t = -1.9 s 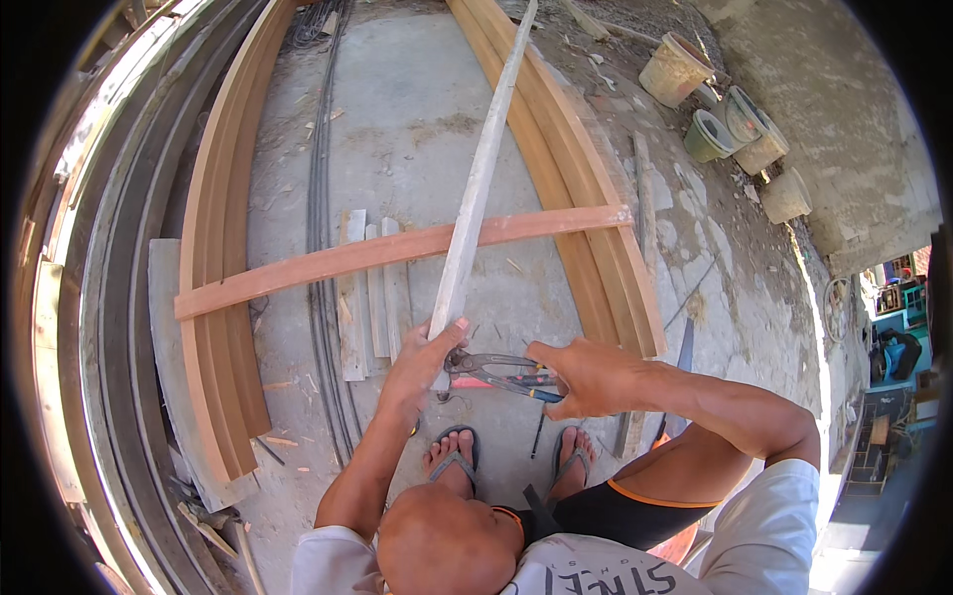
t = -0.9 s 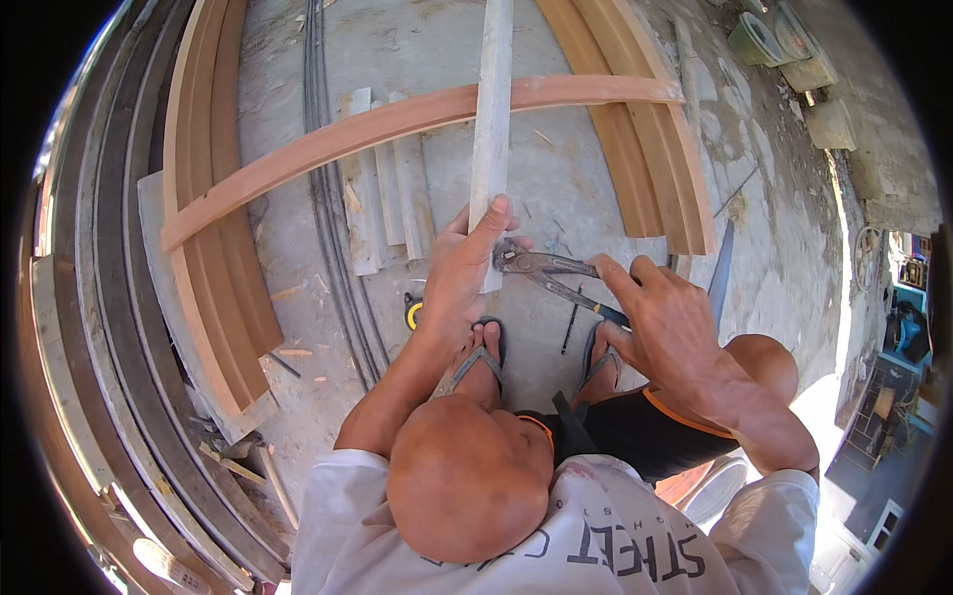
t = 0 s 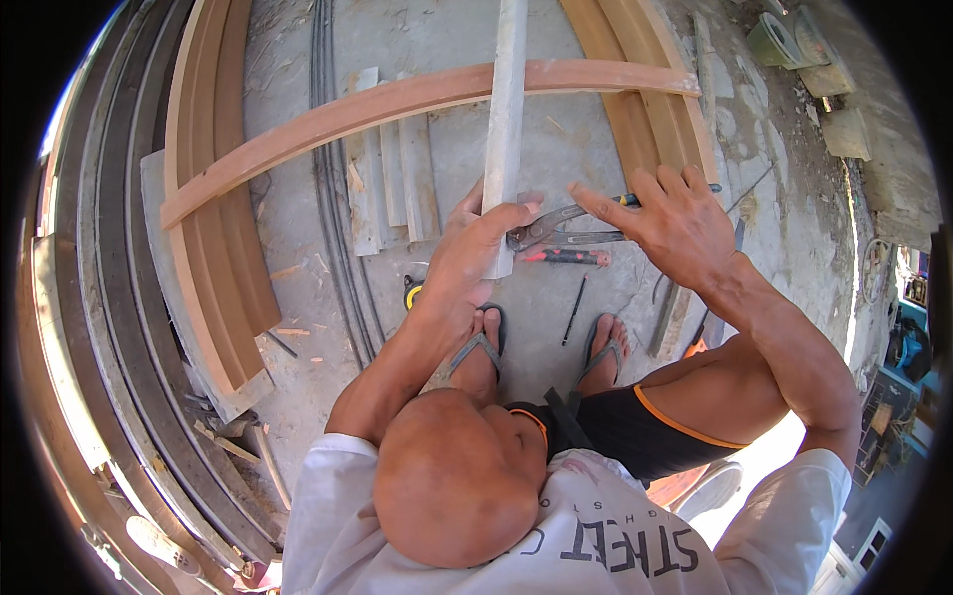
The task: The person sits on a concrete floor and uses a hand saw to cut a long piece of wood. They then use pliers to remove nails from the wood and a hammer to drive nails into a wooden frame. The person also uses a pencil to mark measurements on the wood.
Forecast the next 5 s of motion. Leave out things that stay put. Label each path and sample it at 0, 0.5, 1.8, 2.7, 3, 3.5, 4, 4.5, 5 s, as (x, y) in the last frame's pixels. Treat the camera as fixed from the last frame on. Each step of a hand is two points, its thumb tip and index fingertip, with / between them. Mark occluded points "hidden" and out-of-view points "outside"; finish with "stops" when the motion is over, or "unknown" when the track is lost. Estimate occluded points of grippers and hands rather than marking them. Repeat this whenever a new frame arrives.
long whitish wooden plank: (506, 97) (518, 90) (521, 101) (486, 117) (478, 117) (482, 123) (491, 121) (485, 122) (484, 126)
blue-handled pincers: (578, 223) (598, 230) (600, 259) (554, 263) (544, 257) (546, 280) (559, 289) stops
left hand: (531, 208)/(523, 187) (526, 164)/(536, 174) (500, 184)/(519, 209) (488, 223)/(483, 258) (474, 228)/(473, 268) (468, 220)/(481, 245) (474, 219)/(485, 245) (476, 225)/(484, 246) (500, 247)/(491, 239)
right hand: (642, 209)/(576, 192) (652, 235)/(598, 192) (650, 277)/(605, 249) (588, 285)/(562, 268) (582, 277)/(567, 267) (584, 294)/(560, 276) (595, 305)/(585, 310) (582, 310)/(587, 323) (563, 304)/(601, 319)

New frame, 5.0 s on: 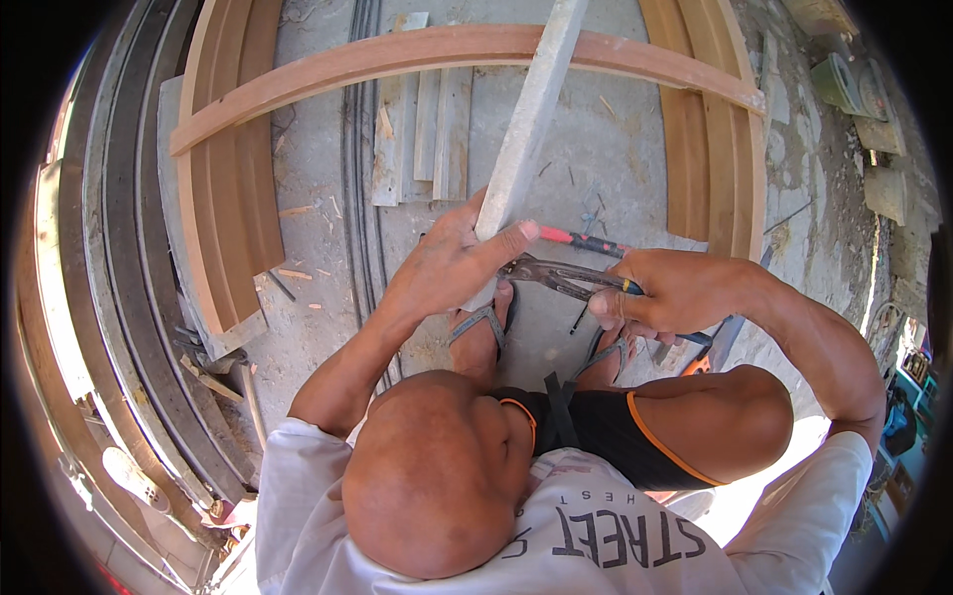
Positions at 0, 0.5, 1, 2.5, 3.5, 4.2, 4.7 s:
long whitish wooden plank: (539, 92) (504, 95) (473, 111) (536, 66) (528, 75) (533, 63) (520, 77)
blue-handled pincers: (581, 281) (589, 234) (618, 184) (618, 178) (579, 177) (579, 152) (570, 151)
left hand: (534, 227)/(522, 214) (460, 188)/(476, 222) (401, 269)/(418, 265) (411, 285)/(398, 253) (404, 278)/(389, 241) (382, 272)/(370, 255) (380, 258)/(369, 244)
right hand: (590, 302)/(623, 324) (605, 251)/(641, 263) (646, 209)/(643, 204) (636, 211)/(609, 175) (592, 205)/(570, 187) (578, 184)/(606, 216) (584, 177)/(584, 200)

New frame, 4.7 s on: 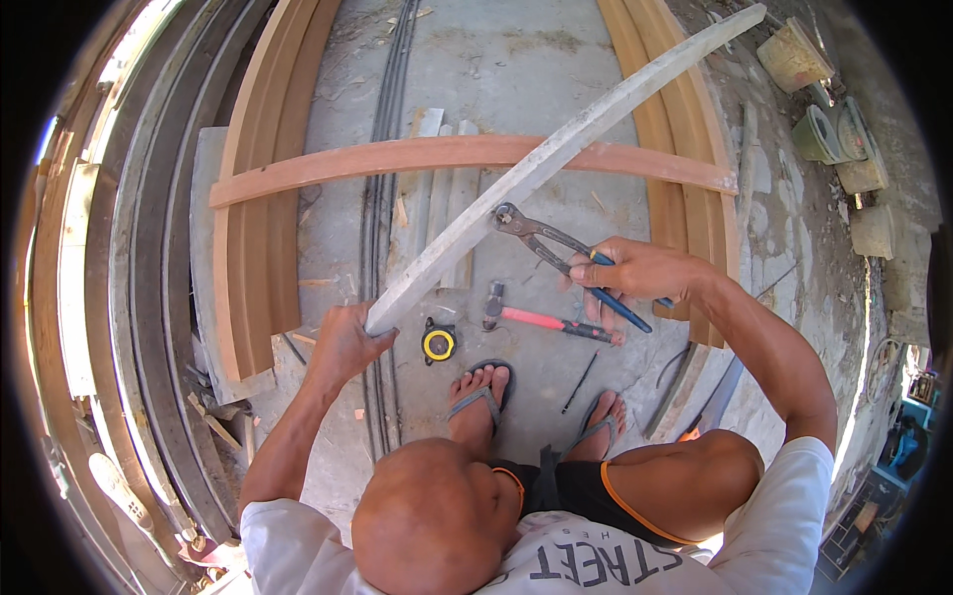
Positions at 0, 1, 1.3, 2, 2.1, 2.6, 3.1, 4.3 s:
long whitish wooden plank: (524, 178) (522, 178) (516, 183) (473, 192) (462, 181) (318, 61) (343, 136) (549, 227)
blue-handled pincers: (560, 251) (547, 278) (532, 281) (573, 290) (566, 286) (584, 293) stops
left hand: (393, 334)/(384, 320) (426, 355)/(416, 347) (418, 356)/(411, 345) (413, 362)/(405, 310) (402, 353)/(391, 302) (439, 122)/(372, 63) (416, 85)/(360, 81) (539, 288)/(523, 298)
right hand: (572, 273)/(573, 292) (544, 291)/(534, 314) (528, 298)/(518, 319) (597, 321)/(592, 289) (581, 318)/(581, 281) (492, 356)/(499, 293) (616, 277)/(619, 277) (788, 304)/(781, 294)

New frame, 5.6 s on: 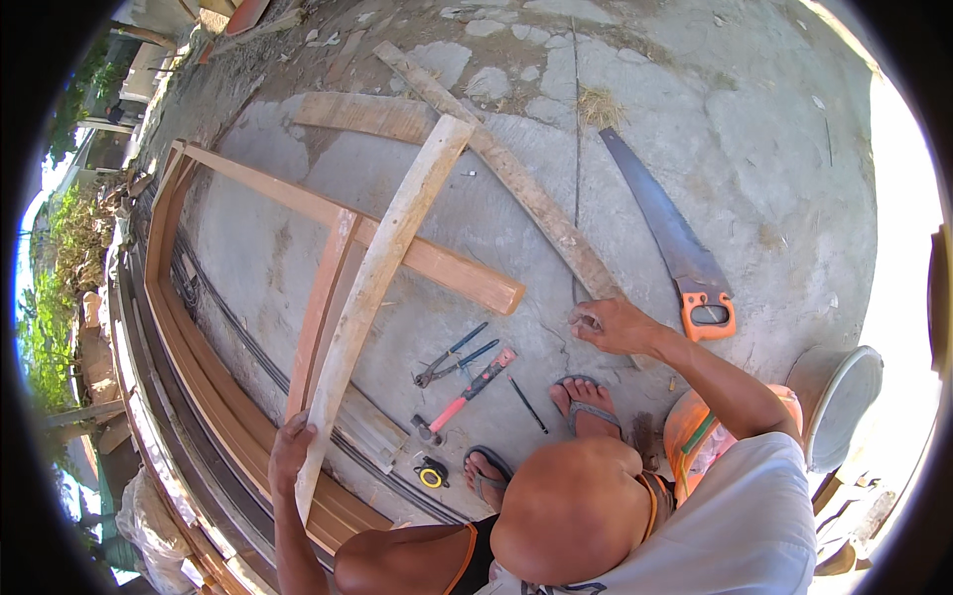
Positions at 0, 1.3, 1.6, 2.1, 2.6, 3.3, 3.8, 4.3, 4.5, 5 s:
long whitish wooden plank: (365, 290) (372, 312) (373, 289) (377, 295) (364, 370) stops
yellow and black tape measure: (430, 475) (430, 475) (430, 475) (430, 475) (435, 473) (432, 485) (438, 440) (419, 404) (387, 433) (309, 495)
black pencil: (529, 405) (529, 405) (529, 405) (529, 405) (532, 411) (394, 449) (404, 431) (424, 252) (589, 33) (563, 40)
left hand: (317, 435)/(320, 421) (334, 467)/(315, 441) (340, 443)/(316, 414) (350, 400)/(319, 360) (459, 482)/(431, 459) (415, 470)/(431, 453) (443, 452)/(420, 435) (409, 441)/(400, 427) (361, 462)/(352, 449) (319, 487)/(319, 486)
right hand: (574, 333)/(575, 325) (572, 342)/(569, 331) (578, 336)/(574, 323) (579, 370)/(564, 357) (542, 379)/(536, 377) (424, 450)/(444, 438) (446, 441)/(448, 417) (491, 265)/(478, 230) (622, 25)/(636, 27) (563, 66)/(567, 60)

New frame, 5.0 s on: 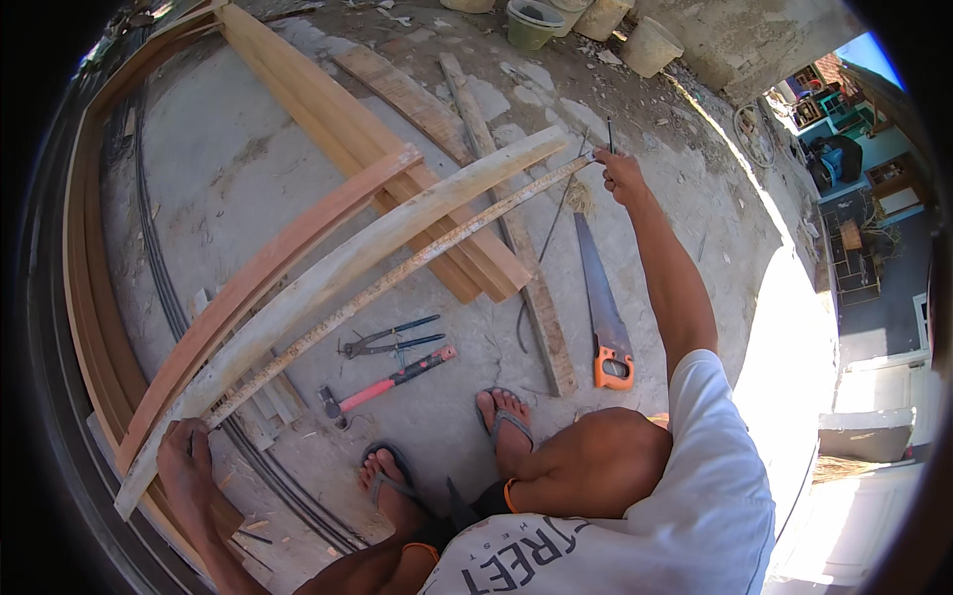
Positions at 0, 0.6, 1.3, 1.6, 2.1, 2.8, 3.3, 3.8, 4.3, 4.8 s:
yellow and black tape measure: (194, 430) (233, 356) (374, 444) (385, 385) hidden hidden hidden (425, 408) stops
black pencil: (610, 137) (536, 218) (416, 355) (356, 394) hidden hidden (412, 357) (411, 375) (420, 368) (414, 363)
short wooden board offcut: outside outside outside outside outside outside outside outside (300, 556) (303, 536)
left hand: (197, 429)/(196, 428) (207, 385)/(206, 385) (370, 456)/(343, 431) (373, 402)/(343, 376) (284, 540)/(300, 539) outside outside outside/(287, 571) (298, 571)/(320, 550) (308, 568)/(308, 571)
right hand: (593, 151)/(594, 149) (589, 130)/(588, 129) (452, 358)/(446, 345) (379, 382)/(387, 385) (444, 383)/(434, 373) (455, 360)/(452, 342) (438, 355)/(443, 338) (437, 370)/(440, 354) (444, 368)/(444, 352) (437, 364)/(442, 348)

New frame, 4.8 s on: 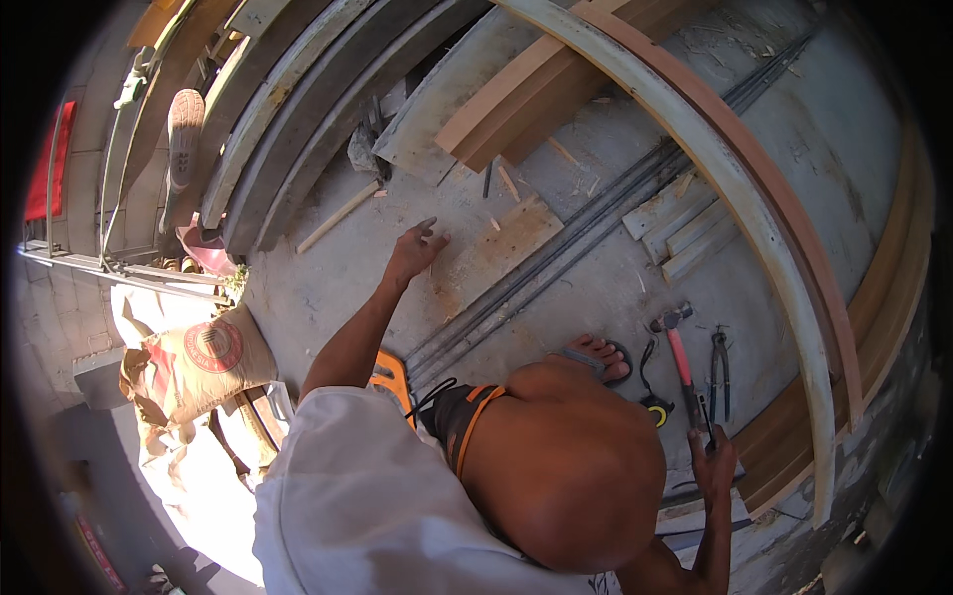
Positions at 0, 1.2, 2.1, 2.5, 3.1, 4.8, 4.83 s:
yellow and black tape measure: (654, 412) (654, 412) (646, 413) (659, 419) (644, 411) (807, 378) (807, 381)
black pencil: (707, 422) (690, 443) hidden hidden (678, 407) (831, 551) (836, 547)
dark rusty pliers: hidden (343, 146) (622, 297) (596, 301) stops
left hand: (444, 233)/(433, 225) (350, 129)/(340, 123) (609, 311)/(622, 279) (674, 380)/(661, 375) (645, 444)/(628, 414) (741, 227)/(719, 211) (740, 226)/(717, 210)
right hand: (694, 434)/(704, 436) (685, 460)/(690, 467) (623, 429)/(659, 399) (638, 440)/(672, 399) (647, 426)/(648, 419) (847, 536)/(842, 516) (853, 531)/(849, 509)

